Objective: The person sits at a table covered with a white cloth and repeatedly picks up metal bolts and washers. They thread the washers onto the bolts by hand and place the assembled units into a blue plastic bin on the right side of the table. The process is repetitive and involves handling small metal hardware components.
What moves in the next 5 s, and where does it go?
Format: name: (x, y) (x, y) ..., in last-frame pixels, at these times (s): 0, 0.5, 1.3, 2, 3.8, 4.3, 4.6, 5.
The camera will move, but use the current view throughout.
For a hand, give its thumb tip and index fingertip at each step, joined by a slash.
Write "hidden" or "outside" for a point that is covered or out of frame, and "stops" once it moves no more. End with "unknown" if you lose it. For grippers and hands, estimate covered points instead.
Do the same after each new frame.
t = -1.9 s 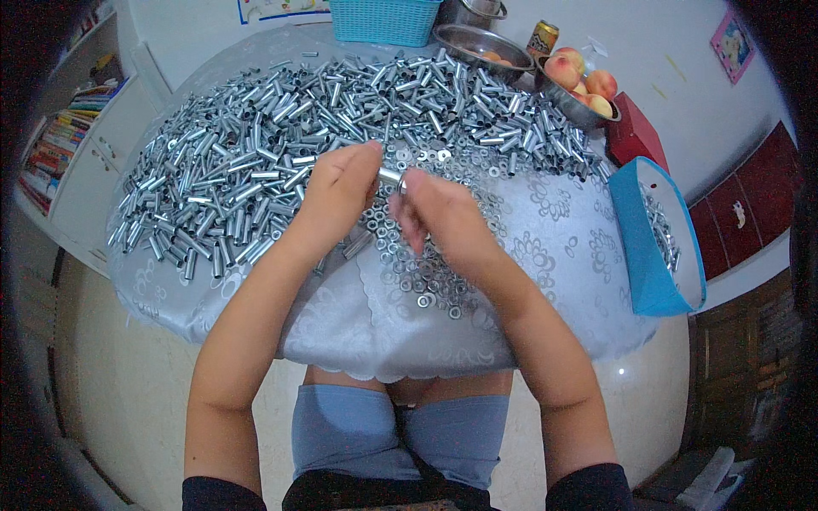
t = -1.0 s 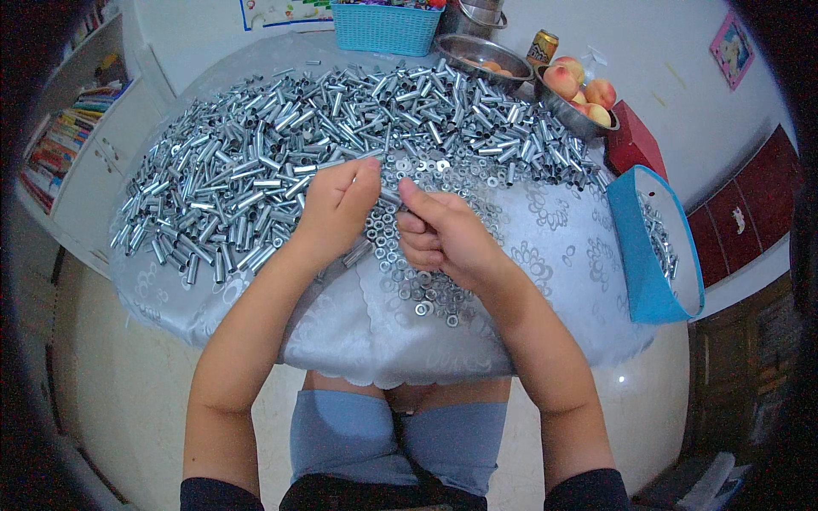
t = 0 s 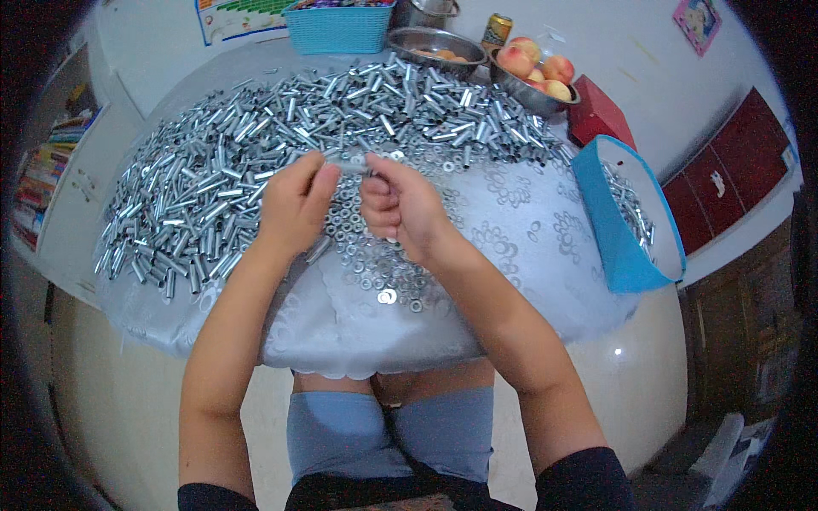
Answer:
silver sleeved expansion bolt: hidden hidden hidden hidden (335, 163) (342, 170) (351, 176) (359, 192)
left hand: (331, 167)/(322, 185) (322, 158)/(310, 180) (306, 188)/(287, 177) (312, 185)/(300, 172) (330, 176)/(325, 161) (339, 183)/(337, 170) (347, 188)/(346, 172) (364, 196)/(369, 195)
right hand: (380, 149)/(394, 188) (622, 152)/(598, 133) (435, 133)/(433, 147) (415, 138)/(412, 152) (381, 167)/(381, 156) (383, 176)/(382, 165) (383, 180)/(379, 169) (373, 177)/(363, 153)

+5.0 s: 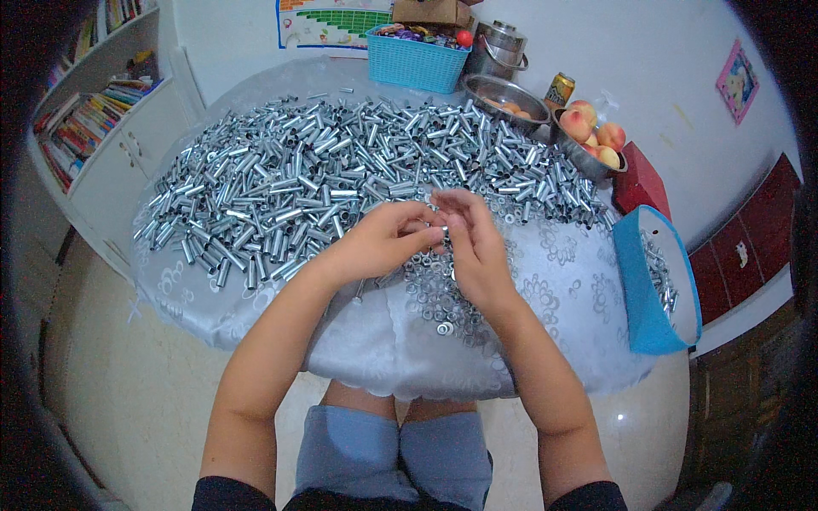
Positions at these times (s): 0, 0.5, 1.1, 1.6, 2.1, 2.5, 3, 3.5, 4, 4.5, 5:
silver sleeved expansion bolt: (435, 230) (423, 199) (403, 186) (411, 194) (410, 192) (411, 195) (422, 205) (425, 210) (416, 191) stops
left hand: (440, 234)/(442, 233) (422, 203)/(426, 205) (395, 179)/(403, 181) (400, 180)/(405, 193) (398, 178)/(402, 194) (400, 181)/(404, 197) (410, 189)/(413, 204) (413, 194)/(417, 209) (399, 179)/(412, 196) stops
right hand: (451, 219)/(444, 194) (453, 220)/(463, 191) (420, 305)/(416, 292) (418, 309)/(417, 295) (415, 305)/(411, 292) (419, 292)/(418, 277) (452, 232)/(457, 216) (450, 227)/(457, 209) (455, 224)/(471, 189) (435, 275)/(428, 257) (443, 245)/(435, 231)

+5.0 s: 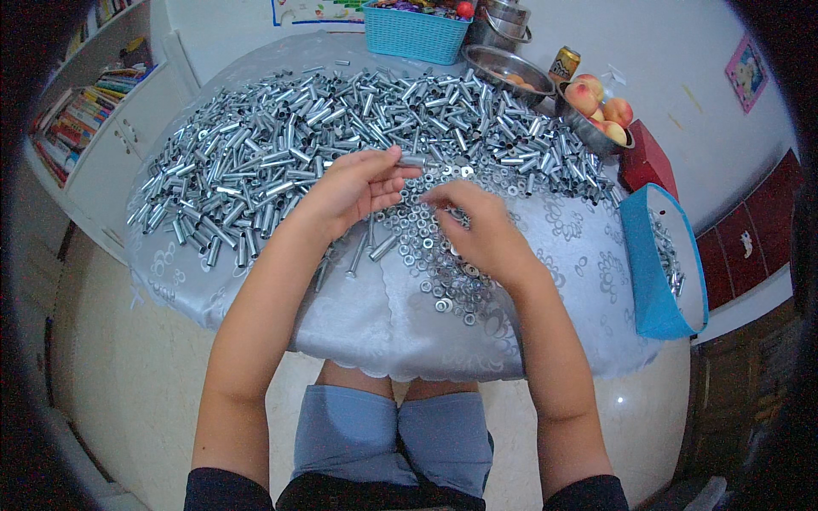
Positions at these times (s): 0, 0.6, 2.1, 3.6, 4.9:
silver sleeved expansion bolt: (413, 161) (422, 172) (428, 181) hidden (415, 178)
left hand: (396, 148)/(407, 163) (407, 156)/(412, 173) (418, 160)/(419, 194) unknown
right hand: (442, 215)/(434, 201) (456, 188)/(455, 171) (448, 185)/(450, 175) (438, 235)/(438, 226) (436, 193)/(438, 182)

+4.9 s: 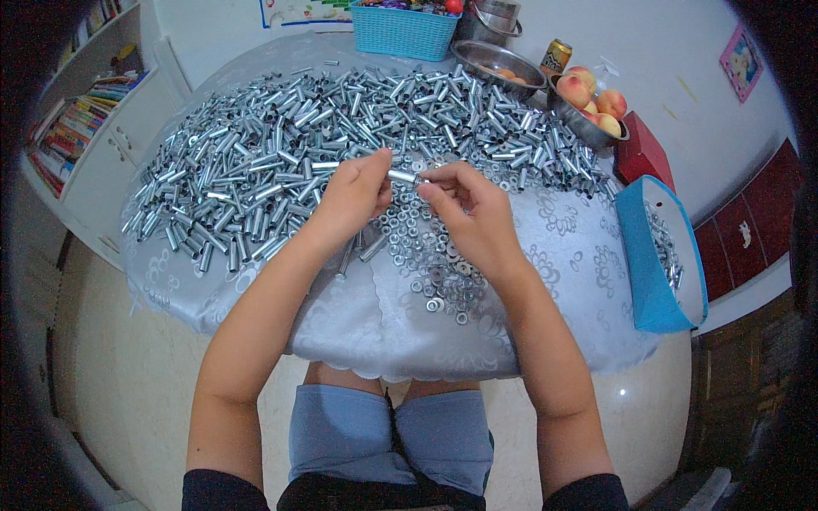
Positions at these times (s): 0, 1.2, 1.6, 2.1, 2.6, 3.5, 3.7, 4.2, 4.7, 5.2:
right hand: (424, 191)/(426, 180) (432, 177)/(426, 199) (430, 178)/(428, 179) (418, 197)/(426, 184) (425, 192)/(426, 200) (435, 177)/(422, 214) (434, 174)/(431, 197) (434, 183)/(432, 197) (427, 188)/(428, 189) (427, 195)/(433, 206)

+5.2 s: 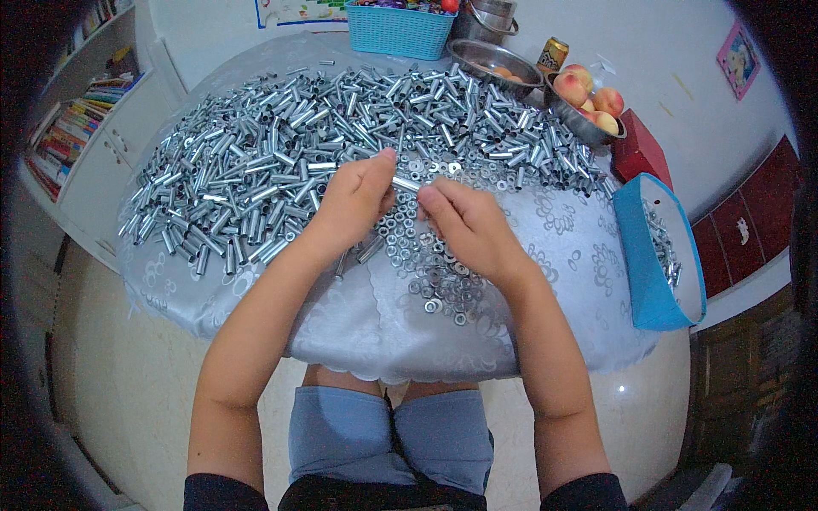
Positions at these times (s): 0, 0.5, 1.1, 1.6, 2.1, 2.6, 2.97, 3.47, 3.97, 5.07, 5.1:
silver sleeved expansion bolt: (406, 184) (417, 196) (411, 183) (418, 200) (405, 193) (403, 188) (656, 151) hidden hidden hidden hidden
left hand: (390, 151)/(386, 201) (401, 162)/(391, 210) (394, 155)/(392, 200) (408, 173)/(392, 195) (393, 158)/(386, 198) (381, 166)/(375, 192) (374, 155)/(373, 190) (365, 148)/(362, 178) (359, 163)/(351, 164) (326, 270)/(314, 256) (323, 276)/(311, 261)
right hand: (425, 196)/(431, 206) (431, 188)/(433, 204) (425, 185)/(439, 185) (432, 183)/(426, 219) (409, 206)/(417, 224) (429, 177)/(448, 222) (660, 167)/(641, 157) (599, 146)/(578, 140) (418, 227)/(412, 214) (401, 223)/(397, 212) (401, 222)/(397, 211)

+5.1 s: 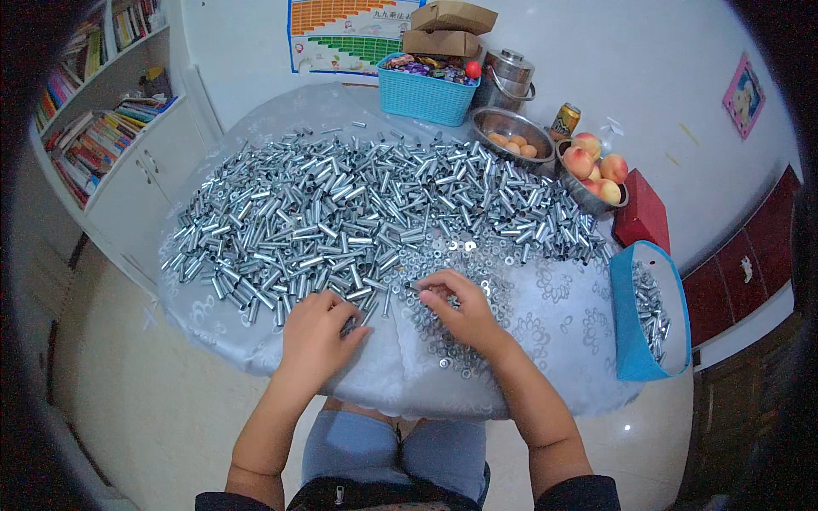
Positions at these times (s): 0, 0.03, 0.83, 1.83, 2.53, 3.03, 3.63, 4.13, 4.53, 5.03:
silver threaded bolt: hidden hidden (379, 269) (420, 257) (430, 276) (434, 260) (431, 261) (437, 271) stops
silver metal sleeve: (414, 285) (414, 285) (416, 286) (446, 265) (442, 278) (424, 257) (421, 258) (427, 267) stops
flat steel washer: hidden hidden hidden hidden hidden (465, 314) (448, 283) hidden hidden hidden
left hand: (364, 330)/(355, 319) (361, 335)/(351, 322) (380, 280)/(381, 265) (406, 259)/(413, 250) (426, 280)/(432, 271) (406, 254)/(411, 252) (404, 252)/(410, 252) (409, 260)/(416, 260) stops
right hand: (425, 298)/(422, 287) (425, 297)/(422, 287) (424, 302)/(427, 291) (452, 275)/(460, 263) (440, 285)/(448, 264) (464, 325)/(463, 306) (452, 285)/(452, 282) (459, 272)/(450, 260) (452, 278)/(438, 265) (450, 282)/(442, 264)

